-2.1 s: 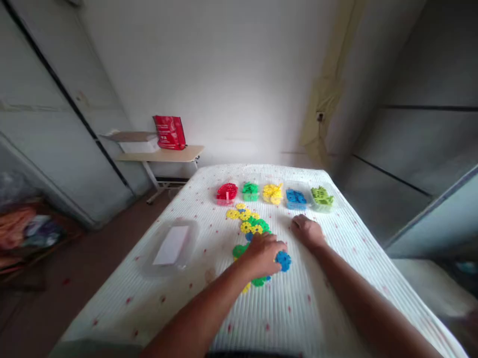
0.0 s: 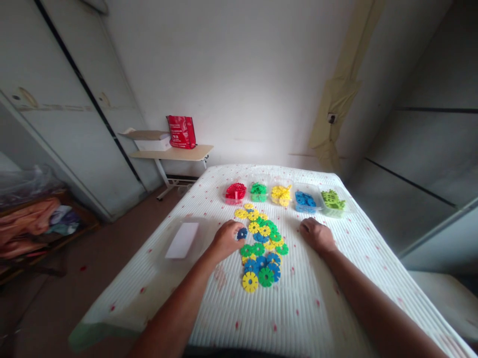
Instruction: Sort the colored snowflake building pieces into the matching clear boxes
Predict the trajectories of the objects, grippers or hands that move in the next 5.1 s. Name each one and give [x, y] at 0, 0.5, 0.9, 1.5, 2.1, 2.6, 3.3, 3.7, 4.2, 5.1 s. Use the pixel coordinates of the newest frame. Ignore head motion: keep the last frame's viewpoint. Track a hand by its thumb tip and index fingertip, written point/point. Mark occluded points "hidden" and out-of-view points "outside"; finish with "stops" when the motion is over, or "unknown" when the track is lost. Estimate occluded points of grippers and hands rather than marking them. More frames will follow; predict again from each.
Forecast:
blue snowflake pieces: [242, 234] [238, 234] [238, 234] [240, 230] [242, 225] [298, 193] hidden hidden hidden hidden
pile of mixed-color snowflake pieces: [261, 247] [261, 247] [255, 246] [263, 247] [263, 247] [263, 247] [261, 246] [262, 247] [264, 251] [274, 250]
left hand: [239, 240]/[244, 231] [236, 241]/[240, 231] [236, 242]/[239, 230] [250, 243]/[250, 234] [244, 232]/[245, 224] [298, 199]/[299, 189] [246, 217]/[248, 215] [259, 217]/[253, 208] [276, 232]/[276, 218] [272, 309]/[271, 254]
right hand: [304, 226]/[302, 230] [262, 248]/[260, 240] [261, 232]/[256, 224] [275, 226]/[272, 228] [288, 221]/[284, 225] [320, 238]/[317, 241] [314, 237]/[312, 241] [312, 237]/[310, 241] [312, 237]/[310, 241] [316, 241]/[304, 228]

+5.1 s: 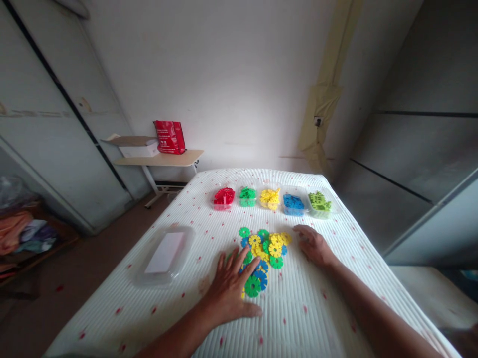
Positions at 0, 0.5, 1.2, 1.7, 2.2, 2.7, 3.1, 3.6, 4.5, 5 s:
pile of mixed-color snowflake pieces: [262, 257] [266, 246] [259, 250] stops
yellow snowflake pieces: hidden [287, 238] [284, 235] [284, 236] [279, 240] [281, 240] [278, 195] hidden hidden hidden
left hand: [259, 319]/[259, 261] [253, 248]/[253, 230] [233, 236]/[236, 231] [234, 237]/[237, 232] [234, 236]/[236, 233] [234, 237]/[237, 233] [233, 238]/[237, 234] [233, 238]/[237, 235] [227, 239]/[233, 235] [226, 239]/[233, 235]
right hand: [304, 243]/[292, 231] [292, 244]/[279, 231] [289, 242]/[281, 230] [290, 241]/[281, 232] [281, 246]/[275, 235] [282, 245]/[278, 238] [276, 201]/[276, 194] [285, 205]/[282, 207] [292, 228]/[289, 230] [292, 228]/[289, 229]

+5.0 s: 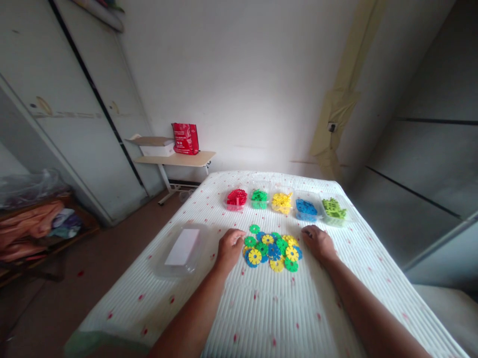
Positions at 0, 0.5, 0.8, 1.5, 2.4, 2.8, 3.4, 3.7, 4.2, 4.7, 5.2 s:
green snowflake pieces: [254, 229] [254, 229] [253, 230] [248, 239] [248, 239] [260, 243] [255, 240] [259, 193] hidden hidden hidden
left hand: [239, 239]/[246, 235] [229, 233]/[234, 230] [226, 233]/[232, 229] [227, 233]/[232, 229] [228, 233]/[233, 229] [228, 233]/[234, 230] [228, 234]/[234, 230] [227, 234]/[233, 230] [235, 237]/[240, 234] [272, 263]/[277, 244] [269, 256]/[274, 245]
right hand: [305, 233]/[301, 234] [277, 227]/[274, 224] [257, 234]/[248, 227] [252, 249]/[243, 237] [252, 248]/[245, 237] [264, 253]/[253, 241] [257, 248]/[254, 239] [258, 197]/[258, 188] [293, 228]/[293, 233] [307, 234]/[305, 237] [308, 235]/[305, 238]

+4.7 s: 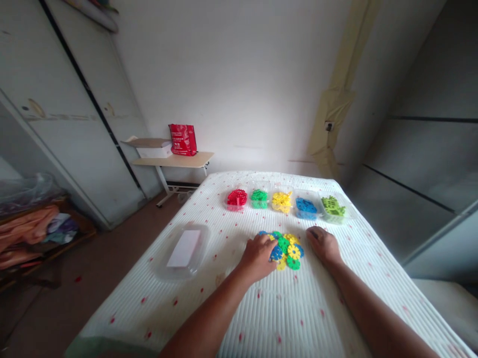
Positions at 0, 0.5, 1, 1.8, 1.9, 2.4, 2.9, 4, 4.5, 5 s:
blue snowflake pieces: [276, 254] [273, 250] [260, 240] [274, 251] [274, 251] [264, 254] [264, 254] [264, 254] [264, 254] [273, 235]
left hand: [274, 262]/[278, 243] [271, 255]/[275, 244] [259, 244]/[264, 234] [274, 258]/[279, 245] [274, 257]/[279, 244] [263, 259]/[269, 249] [262, 258]/[264, 250] [261, 258]/[262, 251] [262, 259]/[262, 251] [274, 241]/[274, 232]

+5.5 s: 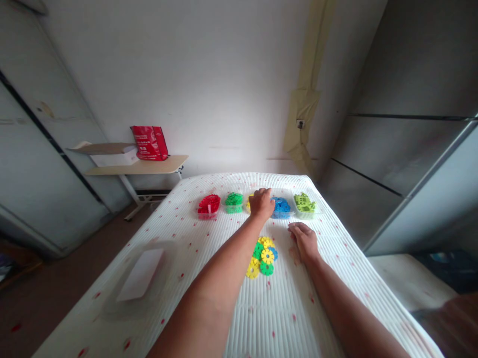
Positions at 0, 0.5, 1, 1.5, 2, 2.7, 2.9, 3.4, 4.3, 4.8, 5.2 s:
pile of mixed-color snowflake pieces: [261, 257] [249, 258] [259, 252] [261, 252] [255, 255] stops
yellow snowflake pieces: hidden hidden hidden hidden [288, 245] [291, 248] [284, 260] [284, 254] [276, 234] [270, 238] [271, 237]
left hand: [272, 199]/[271, 190] [230, 282]/[231, 255] [259, 267]/[255, 244] [256, 267]/[257, 251] [241, 256]/[240, 253] [234, 250]/[236, 249] stops
right hand: [290, 223]/[290, 228] [287, 228]/[285, 231] [280, 236]/[276, 237] [283, 244]/[278, 249] [298, 247]/[285, 241] [293, 253]/[288, 248] [289, 265]/[281, 256] [286, 259]/[282, 255] [277, 240]/[271, 233] [271, 245]/[265, 237] [273, 243]/[267, 235]

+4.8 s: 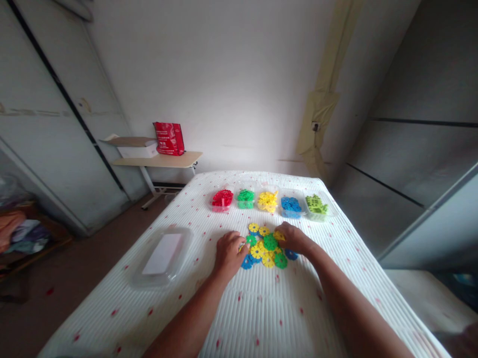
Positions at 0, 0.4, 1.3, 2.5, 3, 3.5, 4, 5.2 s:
green snowflake pieces: [270, 243] [270, 243] [270, 243] [275, 242] [274, 241] [247, 219] [246, 192] hidden
left hand: [245, 244]/[246, 243] [246, 244]/[247, 244] [242, 246]/[245, 243] [266, 248]/[274, 248] [267, 250]/[276, 242] [249, 227]/[248, 219] [247, 193]/[243, 183] [223, 233]/[229, 230]
right hand: [281, 243]/[275, 235] [283, 241]/[277, 233] [292, 220]/[290, 223] [299, 229]/[296, 230] stops

